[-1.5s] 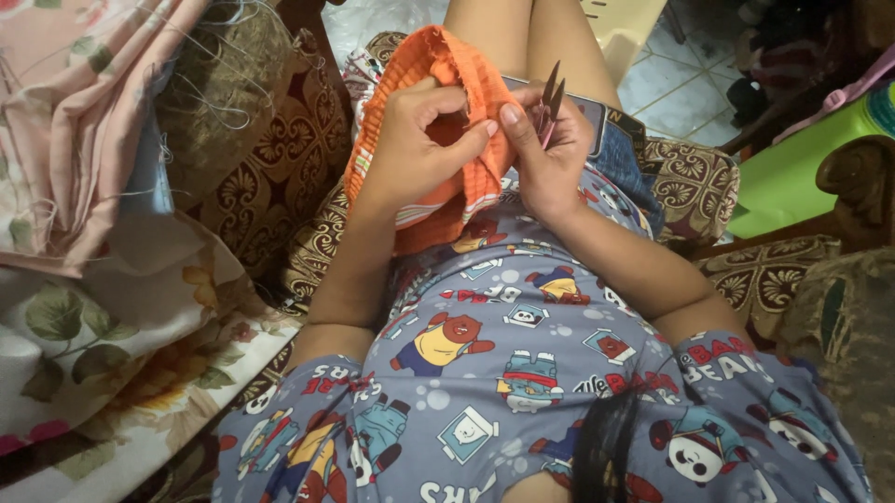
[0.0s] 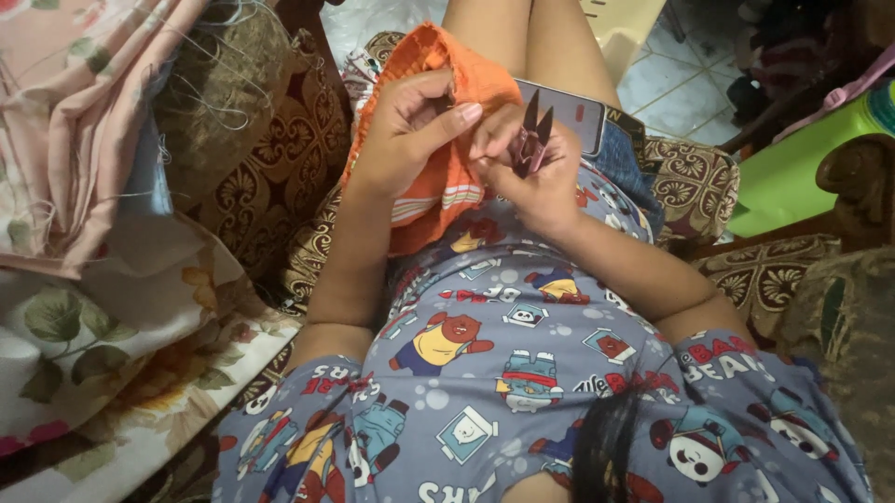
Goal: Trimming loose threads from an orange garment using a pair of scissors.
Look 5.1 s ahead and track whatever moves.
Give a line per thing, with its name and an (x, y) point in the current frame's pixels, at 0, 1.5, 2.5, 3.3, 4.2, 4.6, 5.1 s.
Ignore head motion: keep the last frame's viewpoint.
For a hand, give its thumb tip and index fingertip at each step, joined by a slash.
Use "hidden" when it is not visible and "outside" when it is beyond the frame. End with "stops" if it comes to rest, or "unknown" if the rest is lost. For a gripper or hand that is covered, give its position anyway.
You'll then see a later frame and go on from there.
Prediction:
small thread snips: (531, 137) (524, 142) (512, 148) (534, 149) (537, 170) (516, 140) (493, 137)
left hand: (478, 108)/(457, 130) (468, 102)/(470, 120) (459, 97)/(468, 109) (461, 97)/(453, 121) (470, 103)/(468, 123) (453, 98)/(469, 111) (457, 99)/(449, 127)
right hand: (474, 158)/(494, 153) (468, 157)/(504, 158) (465, 165)/(498, 165) (460, 165)/(503, 175) (483, 182)/(509, 200) (468, 168)/(489, 162) (507, 112)/(490, 167)

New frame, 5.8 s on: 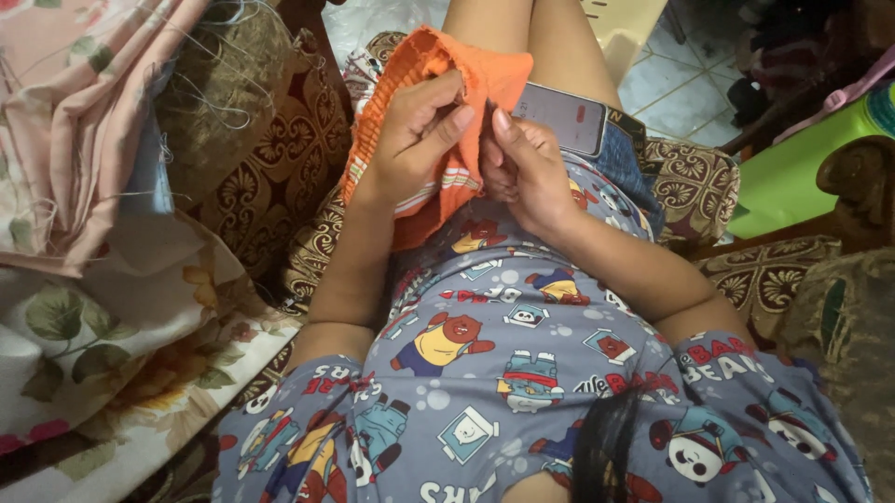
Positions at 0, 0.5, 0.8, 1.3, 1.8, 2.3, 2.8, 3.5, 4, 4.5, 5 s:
small thread snips: (494, 129) (493, 126) (491, 126) (496, 129) (491, 126) (494, 129) (494, 131) (491, 132) (513, 129) (541, 110) (547, 102)
left hand: (473, 107)/(451, 135) (470, 110)/(450, 136) (470, 113)/(443, 138) (478, 123)/(473, 142) (466, 112)/(447, 135) (473, 115)/(461, 138) (469, 117)/(462, 137) (472, 122)/(464, 140) (455, 113)/(431, 133) (504, 124)/(465, 125) (466, 121)/(432, 136)
right hand: (502, 117)/(501, 163) (503, 114)/(499, 165) (500, 113)/(501, 164) (508, 111)/(507, 161) (502, 115)/(502, 165) (505, 116)/(504, 165) (508, 118)/(501, 167) (505, 121)/(502, 166) (516, 120)/(508, 150) (491, 118)/(502, 112) (507, 107)/(509, 109)

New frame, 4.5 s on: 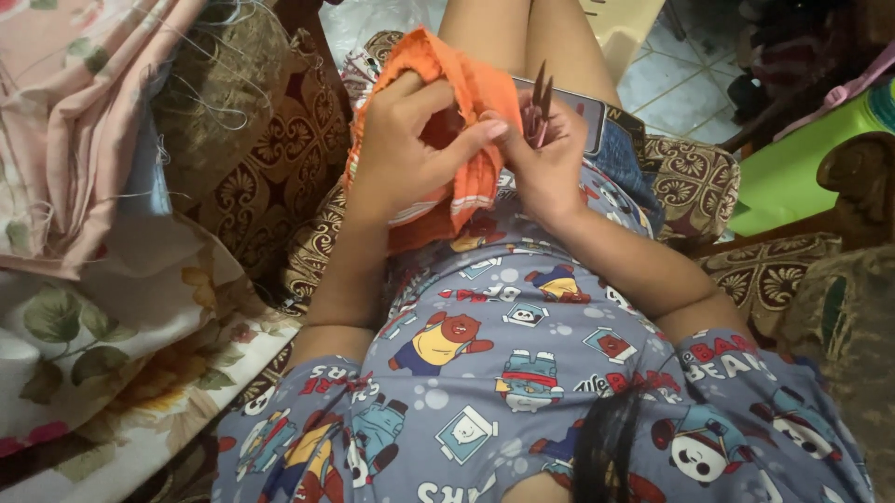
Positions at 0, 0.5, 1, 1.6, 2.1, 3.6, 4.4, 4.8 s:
orange garment with white stripes: (468, 156) (462, 156) (447, 157) (449, 145) (455, 154) (455, 155) stops
small thread snips: (540, 109) (546, 101) (551, 136) (490, 136) stops
left hand: (502, 123)/(463, 125) (464, 120)/(431, 136) (476, 106)/(452, 134) (457, 92)/(450, 117) (469, 102)/(445, 126) (468, 110)/(440, 132) (472, 122)/(443, 139) (471, 123)/(444, 138)
right hand: (490, 117)/(500, 111) (505, 106)/(507, 108) (470, 167)/(486, 164) (500, 117)/(483, 166) (502, 122)/(495, 160) (504, 118)/(497, 159) (503, 120)/(501, 164) (504, 118)/(497, 167)

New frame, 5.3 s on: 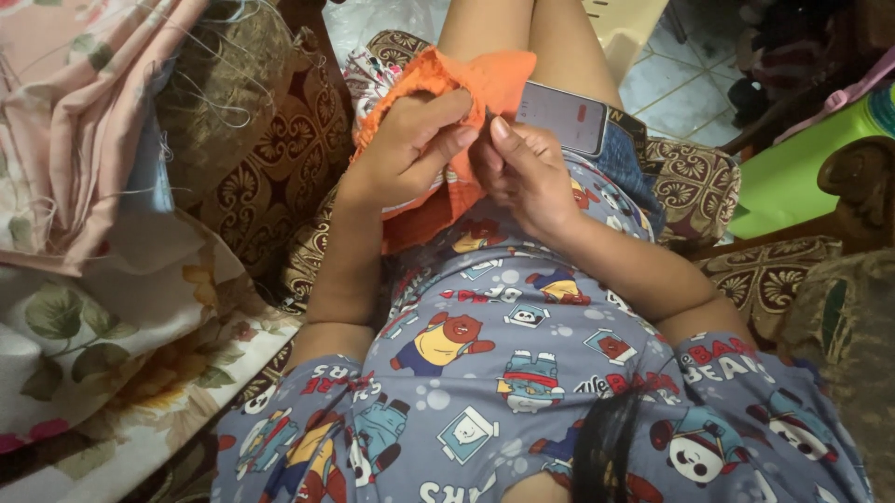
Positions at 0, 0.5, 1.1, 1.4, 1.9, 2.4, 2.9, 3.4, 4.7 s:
orange garment with white stripes: (457, 168) (460, 160) (452, 113) (455, 119) (473, 140) (469, 130) (466, 126) (456, 143) (467, 130)
small thread snips: (489, 134) (537, 114) (520, 114) (522, 112) (547, 101) (521, 132) (522, 121) (552, 94) (498, 127)
left hand: (473, 128)/(441, 144) (463, 153)/(455, 166) (486, 120)/(452, 42) (509, 143)/(463, 53) (487, 109)/(452, 138) (495, 147)/(460, 133) (462, 135)/(442, 139) (466, 114)/(476, 118) (478, 91)/(477, 114)
right hand: (499, 124)/(499, 170) (479, 142)/(508, 109) (481, 121)/(499, 123) (478, 125)/(502, 122) (507, 119)/(524, 103) (479, 132)/(499, 118) (476, 129)/(496, 112) (481, 112)/(524, 103) (511, 115)/(499, 159)

